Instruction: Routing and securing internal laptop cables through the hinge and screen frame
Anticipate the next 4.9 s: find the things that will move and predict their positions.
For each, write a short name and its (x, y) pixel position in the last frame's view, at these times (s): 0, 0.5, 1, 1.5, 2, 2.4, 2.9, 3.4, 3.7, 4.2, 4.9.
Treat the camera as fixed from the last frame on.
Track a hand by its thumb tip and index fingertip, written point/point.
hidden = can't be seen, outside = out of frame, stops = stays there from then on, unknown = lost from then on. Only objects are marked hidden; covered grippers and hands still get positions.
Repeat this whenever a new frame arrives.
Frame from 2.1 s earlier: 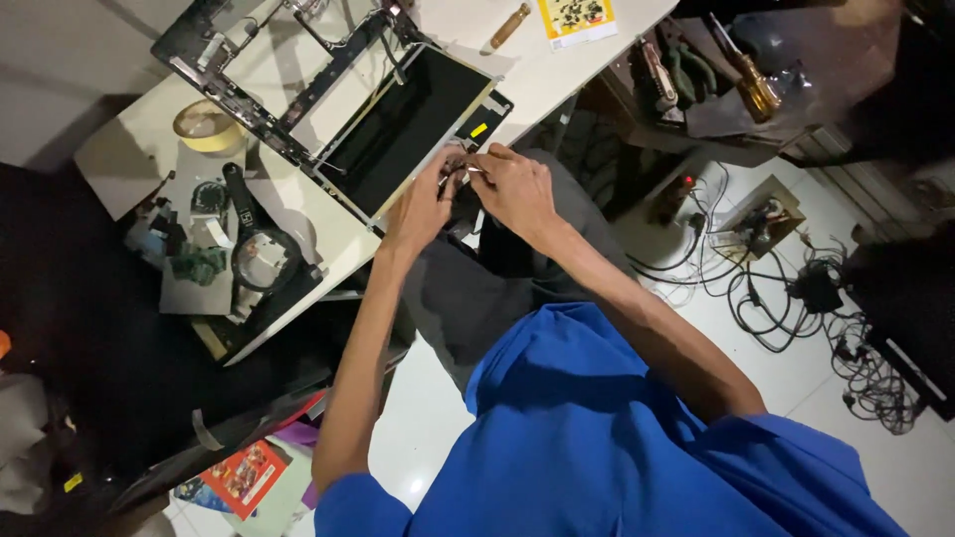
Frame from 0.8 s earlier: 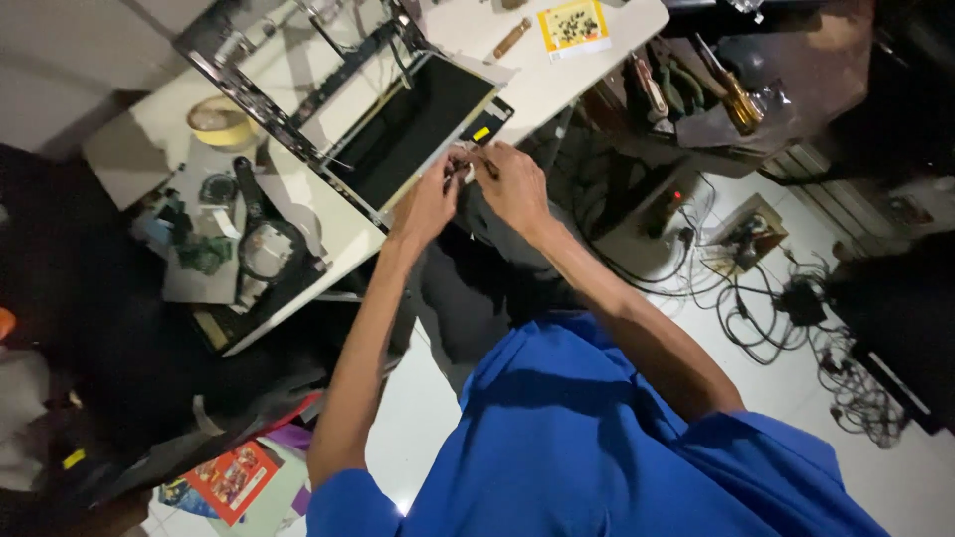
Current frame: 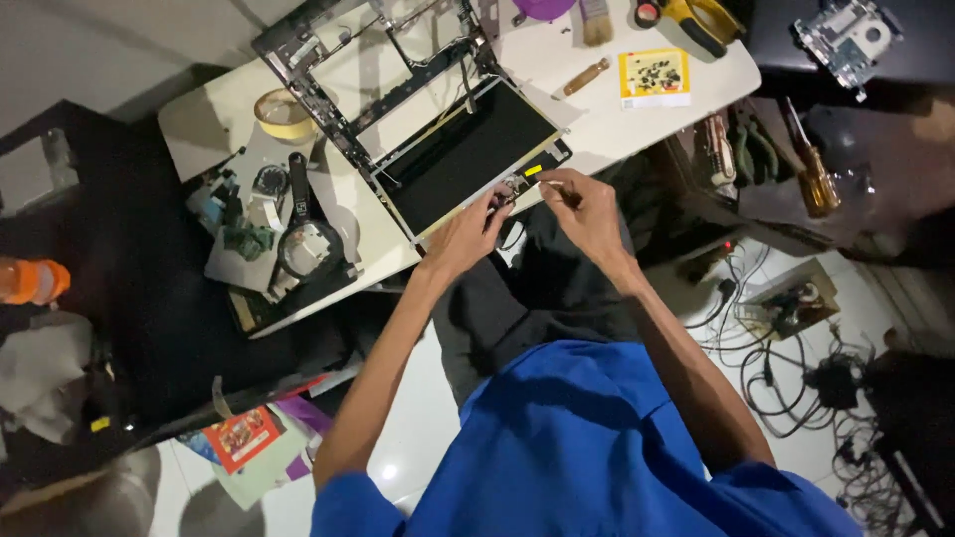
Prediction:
open black laptop chassis with screen: (430, 127) (430, 127) (430, 127) (450, 116) (450, 113) (444, 115) (441, 118) (447, 118) (449, 109) (446, 120) (441, 127)
small thin metal hand tool: (558, 186) (547, 175) (557, 171) (596, 140) (596, 135) (598, 152) (590, 156) (603, 124) (605, 115) (602, 132) (594, 158)
left hand: (513, 211)/(504, 202) (505, 213)/(502, 192) (507, 211)/(508, 187) (535, 232)/(526, 192) (499, 210)/(488, 175) (479, 208)/(477, 193) (469, 203)/(475, 192) (464, 173)/(470, 165) (457, 167)/(459, 157) (468, 195)/(468, 187) (473, 223)/(473, 216)
right hand: (549, 190)/(541, 180) (533, 178)/(533, 173) (544, 169)/(538, 170) (566, 128)/(574, 155) (574, 128)/(573, 153) (584, 148)/(577, 148) (578, 165)/(586, 147) (578, 121)/(583, 111) (578, 110)/(580, 99) (579, 128)/(576, 122) (581, 152)/(581, 155)

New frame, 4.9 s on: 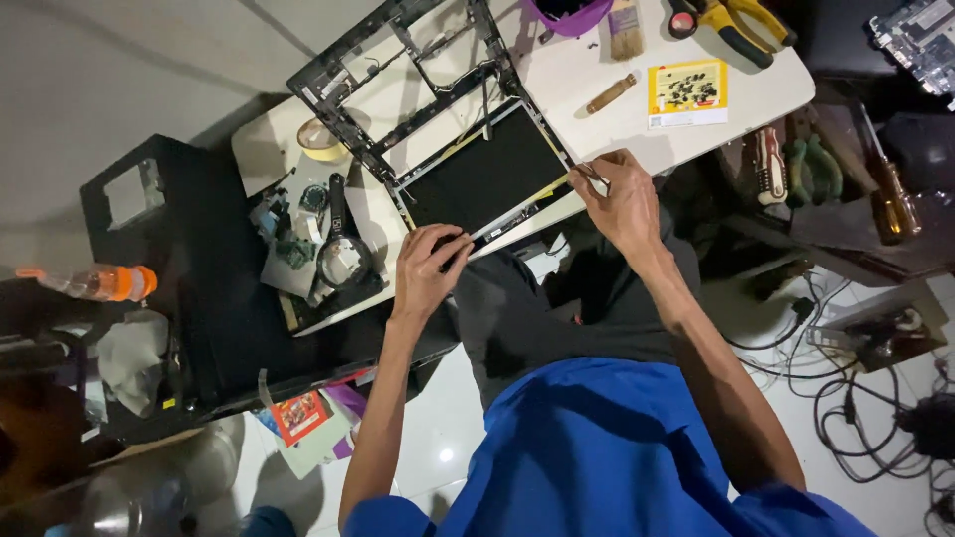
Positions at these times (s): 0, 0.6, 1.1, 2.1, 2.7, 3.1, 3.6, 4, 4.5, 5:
small thin metal hand tool: (594, 179) (596, 188) (598, 197) (584, 191) (573, 221) (540, 237) (589, 200) (589, 194) (592, 191) (601, 182)
left hand: (470, 243)/(469, 237) (462, 249)/(461, 240) (450, 261)/(436, 243) (464, 245)/(438, 213) (456, 237)/(436, 213) (461, 238)/(440, 214) (465, 245)/(443, 221) (445, 274)/(420, 254) (432, 278)/(418, 267) (428, 278)/(423, 268)
right hand: (580, 174)/(582, 175) (575, 183)/(575, 180) (576, 193)/(573, 188) (566, 191)/(567, 185) (550, 210)/(557, 210) (532, 229)/(519, 214) (574, 195)/(571, 186) (574, 194)/(566, 176) (567, 191)/(571, 183) (577, 191)/(585, 182)

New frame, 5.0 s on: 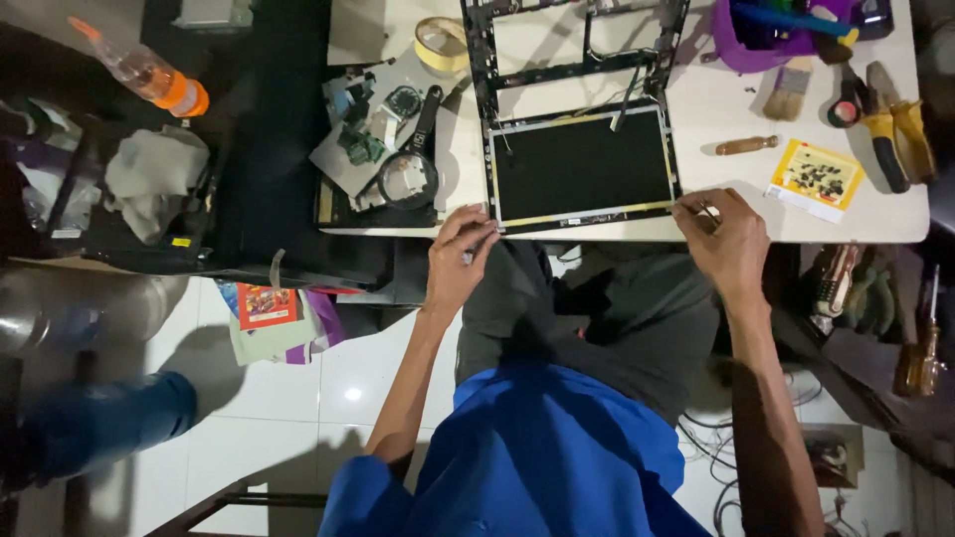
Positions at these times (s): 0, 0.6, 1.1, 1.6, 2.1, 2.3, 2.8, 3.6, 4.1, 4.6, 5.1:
small thin metal hand tool: (701, 213) (694, 215) (700, 227) (698, 189) (701, 188) (692, 197) (697, 212) (705, 203) (709, 205) (705, 202) (699, 197)
black display cable with silver connector: (624, 101) (624, 101) (624, 101) (624, 101) (624, 101) (624, 101) (624, 101) (624, 101) (650, 144) (668, 184) (668, 184)
left hand: (496, 231)/(496, 218) (507, 233)/(504, 221) (512, 225)/(505, 211) (517, 198)/(518, 197) (592, 353)/(599, 328) (669, 394)/(665, 399) (833, 443)/(789, 446) (586, 218)/(587, 220) (637, 142)/(621, 137) (555, 81)/(556, 89) (503, 92)/(511, 82)
right hand: (675, 211)/(684, 206) (679, 216)/(680, 206) (677, 220)/(678, 212) (683, 186)/(690, 177) (692, 186)/(697, 172) (679, 194)/(687, 180) (691, 208)/(695, 195) (697, 203)/(702, 193) (698, 208)/(703, 197) (698, 204)/(705, 192) (691, 198)/(699, 185)

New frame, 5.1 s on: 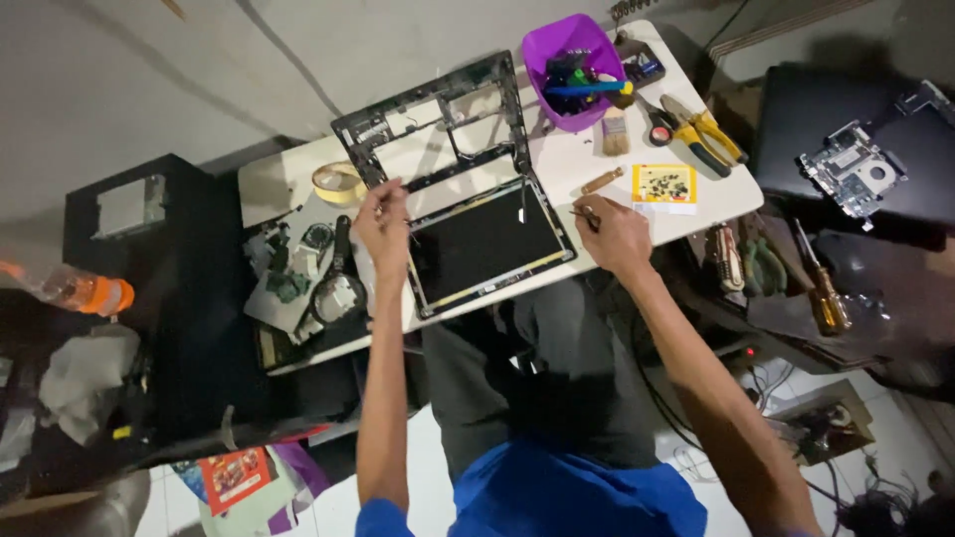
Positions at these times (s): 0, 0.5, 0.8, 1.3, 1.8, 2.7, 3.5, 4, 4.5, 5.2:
small thin metal hand tool: (586, 216) (586, 220) (588, 220) (589, 221) (558, 166) (546, 151) stops
black display cable with silver connector: (522, 198) (488, 180) (488, 180) (498, 164) (506, 147) (519, 150) stops
left hand: (398, 192)/(401, 183) (509, 193)/(505, 187) (507, 187)/(508, 189) (514, 174)/(511, 174) (513, 180)/(509, 171) (511, 174)/(509, 170) stops
right hand: (581, 219)/(582, 207) (576, 220)/(575, 207) (578, 219)/(574, 206) (579, 221)/(577, 210) (549, 171)/(540, 160) (532, 155)/(528, 147) (530, 157)/(533, 153) (530, 157)/(532, 155) (528, 158)/(532, 155) (530, 154)/(529, 148)

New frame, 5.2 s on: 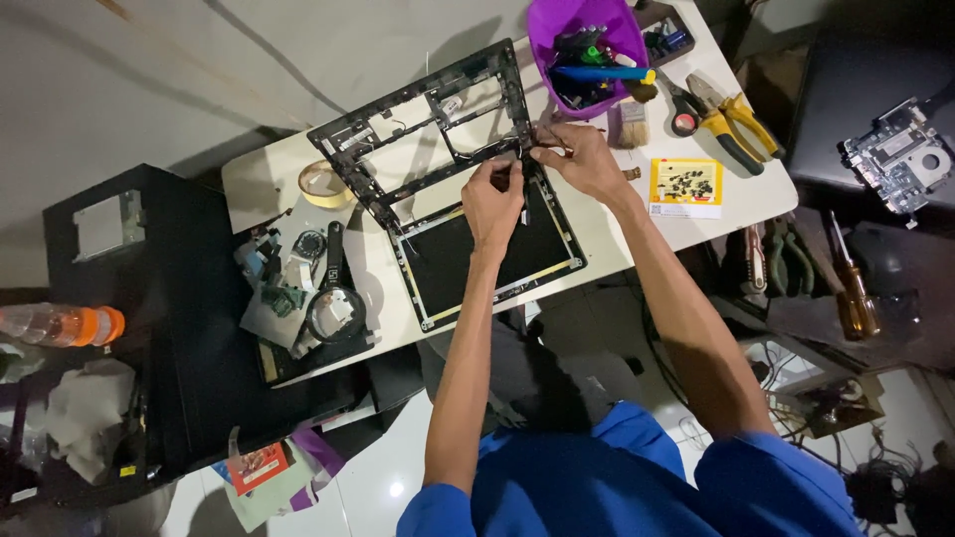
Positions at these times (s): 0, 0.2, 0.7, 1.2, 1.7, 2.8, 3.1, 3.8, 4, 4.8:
left hand: (515, 166)/(511, 166) (515, 165)/(507, 158) (518, 162)/(511, 155) (517, 161)/(511, 154) (521, 169)/(513, 158) (525, 173)/(516, 164) (523, 171)/(516, 163) (525, 170)/(518, 161) (519, 169)/(517, 157) (385, 215)/(376, 204)

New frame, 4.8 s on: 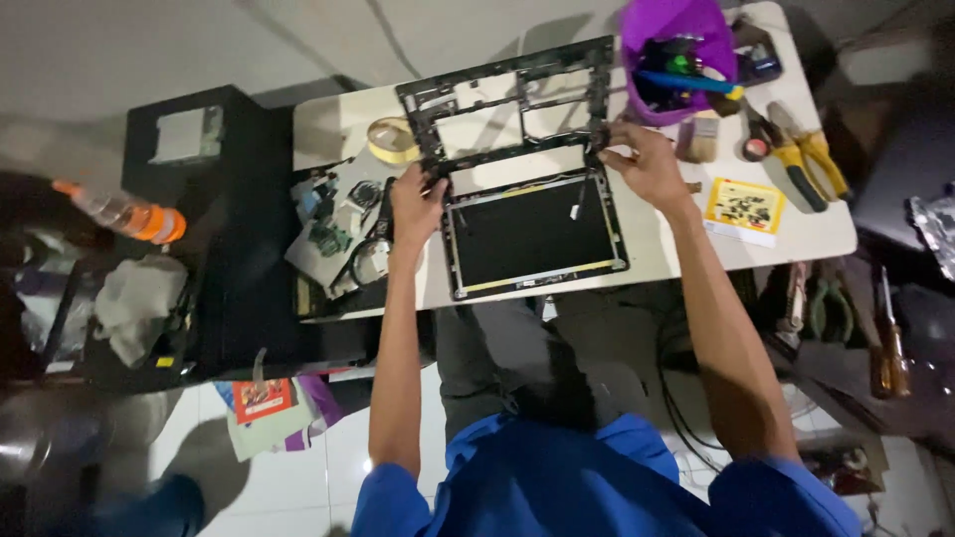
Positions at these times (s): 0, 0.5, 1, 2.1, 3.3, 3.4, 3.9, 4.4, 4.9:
small thin metal hand tool: (621, 149) (621, 148) (626, 146) (628, 149) (630, 150) (629, 149) (629, 149) (647, 144) (621, 194)
black display cable with silver connector: (579, 194) (579, 194) (579, 194) (578, 162) (582, 163) (581, 164) (578, 164) (576, 181) (574, 191)
left hand: (442, 182)/(436, 170) (444, 182)/(437, 176) (557, 177)/(556, 168) (582, 162)/(582, 162) (585, 163)/(582, 166) (582, 161)/(581, 165) (579, 163)/(578, 163) (579, 173)/(580, 160) (582, 174)/(583, 169)
right hand: (603, 156)/(605, 136) (602, 153)/(605, 139) (607, 154)/(609, 140) (615, 145)/(607, 144) (615, 147)/(605, 142) (615, 144)/(606, 142) (615, 141)/(608, 141) (629, 140)/(622, 139) (613, 196)/(618, 183)

